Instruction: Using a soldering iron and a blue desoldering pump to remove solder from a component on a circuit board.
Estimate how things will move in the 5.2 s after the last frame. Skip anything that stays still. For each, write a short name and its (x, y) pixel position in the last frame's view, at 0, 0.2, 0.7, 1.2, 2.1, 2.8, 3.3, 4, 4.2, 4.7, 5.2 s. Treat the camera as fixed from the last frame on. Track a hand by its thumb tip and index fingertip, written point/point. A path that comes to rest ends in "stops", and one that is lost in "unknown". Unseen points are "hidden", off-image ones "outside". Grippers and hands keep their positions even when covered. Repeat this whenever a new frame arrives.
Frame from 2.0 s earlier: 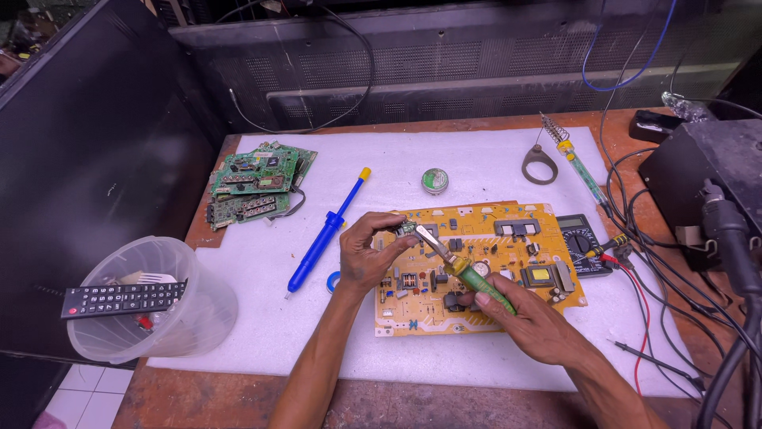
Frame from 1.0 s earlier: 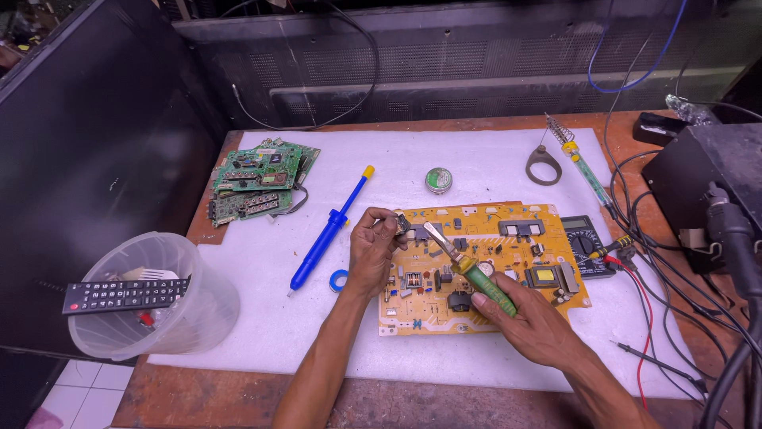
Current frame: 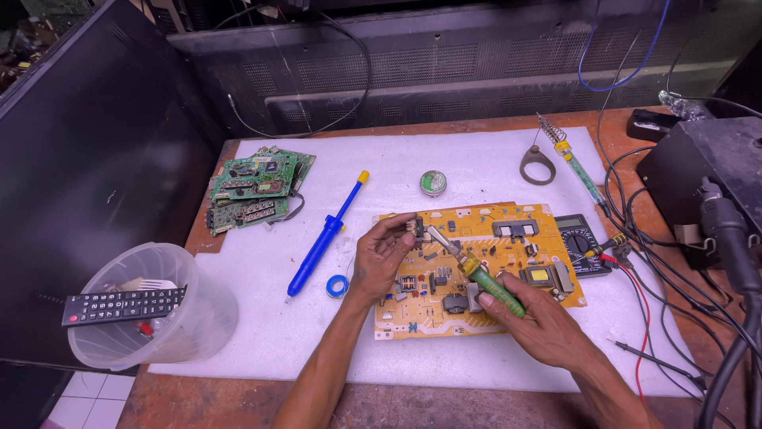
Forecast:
green and yellow handled pliers: (472, 267) (472, 269) (474, 270) (469, 272) (466, 285) (454, 281) (464, 276) (458, 277) (458, 276) (458, 285) (454, 286)
small black electronic component with metal contacts: (416, 226) (417, 230) (417, 236) (408, 240) (414, 248) (402, 243) (398, 233) (404, 233) stops
left hand: (414, 238)/(414, 218) (416, 243)/(413, 218) (416, 248)/(415, 221) (401, 243)/(413, 224) (411, 253)/(420, 225) (394, 227)/(410, 252) (389, 224)/(404, 233) (401, 237)/(413, 220) (402, 241)/(411, 218) (404, 246)/(417, 228) (401, 239)/(412, 223)
right hand: (483, 297)/(498, 312) (483, 301)/(495, 312) (485, 310)/(491, 291) (477, 307)/(484, 290) (478, 322)/(491, 312) (467, 316)/(489, 317) (474, 307)/(495, 313) (473, 305)/(465, 304) (474, 304)/(471, 309) (476, 306)/(476, 316) (466, 311)/(460, 319)

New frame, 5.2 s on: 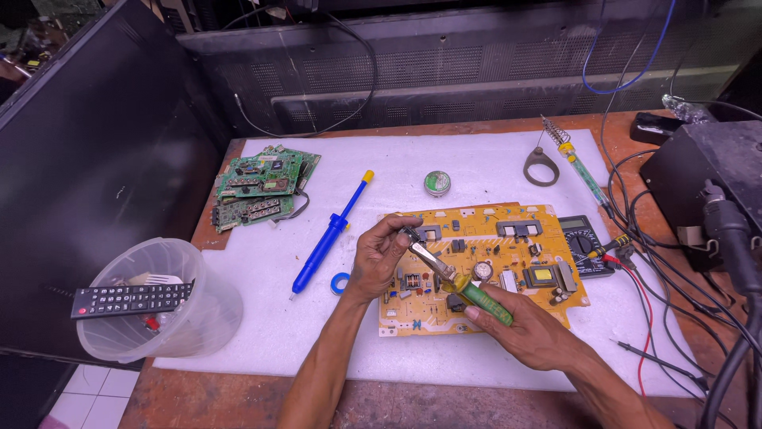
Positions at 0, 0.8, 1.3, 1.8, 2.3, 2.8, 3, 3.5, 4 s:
green and yellow handled pliers: (458, 284) (459, 279) (463, 271) (462, 270) (471, 261) (464, 238) (459, 234) (461, 226) (462, 236)
small black electronic component with metal contacts: (411, 235) (401, 219) (405, 224) (403, 222) (404, 217) (413, 228) (414, 227) (412, 225) (417, 230)
left hand: (407, 236)/(418, 221) (394, 216)/(407, 206) (395, 217)/(402, 203) (394, 222)/(398, 224) (402, 219)/(406, 204) (415, 237)/(414, 219) stops
right hand: (470, 309)/(465, 316) (476, 301)/(455, 298) (473, 298)/(467, 306) (468, 301)/(461, 299) (480, 292)/(477, 275) (473, 265)/(471, 235) (473, 261)/(464, 235) (476, 259)/(464, 235) (481, 264)/(464, 239)

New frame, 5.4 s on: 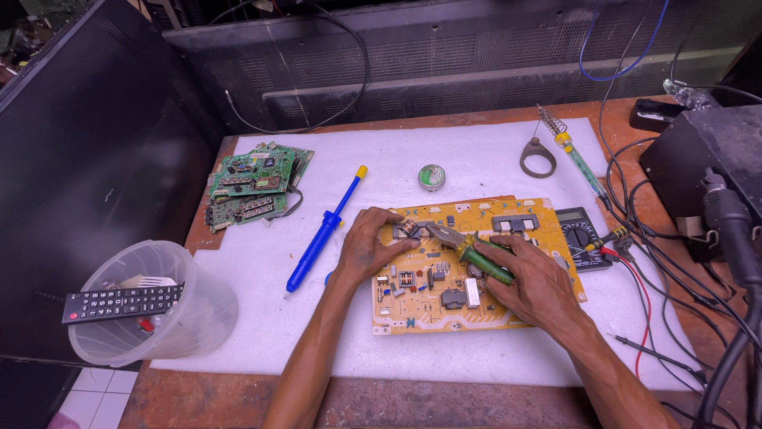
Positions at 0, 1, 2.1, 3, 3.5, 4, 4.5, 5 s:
green and yellow handled pliers: (467, 247) (455, 237) (472, 257) (458, 259) (461, 271) (455, 265) (458, 266) (473, 265)
small black electronic component with metal contacts: (408, 228) (409, 225) (395, 219) (397, 231) (399, 237) (398, 245) (396, 250) (393, 231)
left hand: (413, 241)/(403, 214) (410, 235)/(412, 218) (384, 220)/(400, 204) (399, 245)/(396, 224) (400, 249)/(402, 227) (380, 204)/(403, 239) (381, 204)/(406, 250) (355, 193)/(401, 225)
right hand: (487, 276)/(473, 246) (472, 265)/(459, 240) (474, 281)/(494, 293) (467, 293)/(476, 275) (472, 297)/(493, 272) (473, 288)/(480, 253) (476, 281)/(477, 256) (492, 289)/(497, 249)

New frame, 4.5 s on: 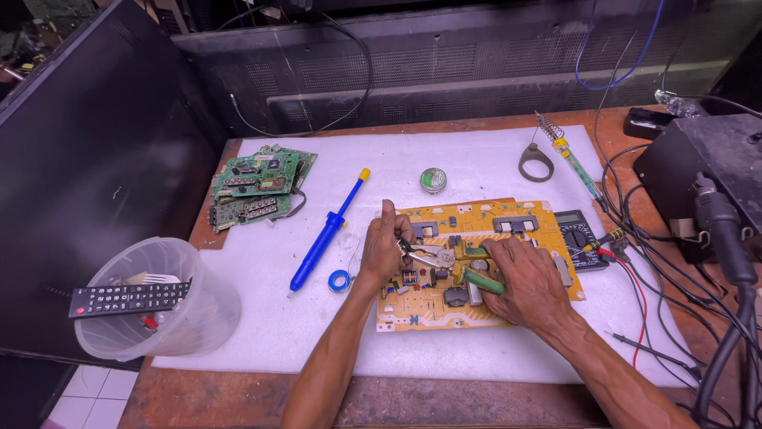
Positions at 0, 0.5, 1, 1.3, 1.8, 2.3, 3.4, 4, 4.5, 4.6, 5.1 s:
green and yellow handled pliers: (462, 262) (476, 261) (466, 259) (461, 244) (428, 215) (442, 201) (443, 204) (465, 229) (463, 241) (460, 243) (460, 250)
small black electronic component with metal contacts: (402, 245) (399, 227) (401, 230) (413, 233) (412, 240) (428, 228) (425, 235) (402, 218) (408, 210) (408, 213) (412, 216)
left hand: (388, 201)/(411, 246) (363, 190)/(407, 222) (364, 193)/(404, 220) (377, 194)/(414, 221) (382, 198)/(419, 228) (430, 236)/(429, 217) (424, 244)/(423, 215) (403, 227)/(399, 199) (407, 221)/(403, 199) (407, 221)/(402, 199) (414, 223)/(410, 206)
right hand: (480, 277)/(481, 253) (495, 285)/(500, 245) (486, 279)/(493, 278) (469, 259)/(478, 268) (419, 239)/(427, 249) (443, 227)/(448, 238) (438, 228)/(438, 239) (476, 264)/(476, 270) (474, 275)/(475, 263) (473, 275)/(474, 263) (470, 280)/(478, 251)

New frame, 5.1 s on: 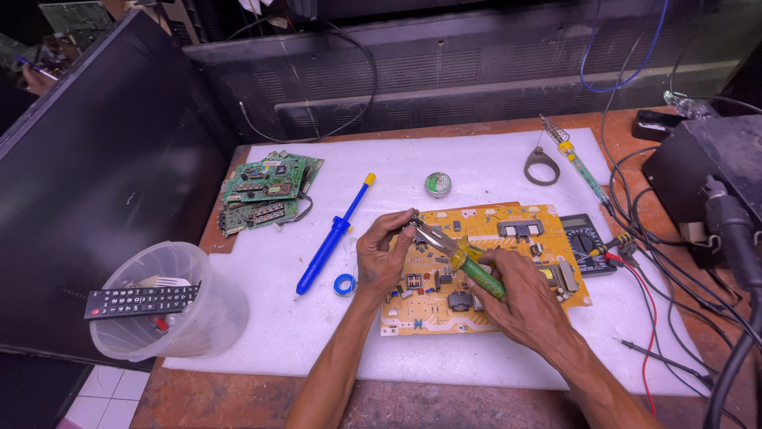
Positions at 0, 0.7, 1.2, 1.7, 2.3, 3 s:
small black electronic component with metal contacts: (413, 222) (408, 221) (398, 222) (394, 227) (402, 234) (396, 232)
left hand: (416, 228)/(411, 212) (399, 220)/(411, 214) (385, 213)/(404, 212) (392, 225)/(398, 209) (398, 229)/(406, 222) (413, 239)/(407, 225)
right hand: (472, 285)/(480, 256) (478, 283)/(485, 251) (482, 287)/(480, 250) (480, 280)/(483, 270) (486, 282)/(485, 263) (478, 292)/(481, 279)

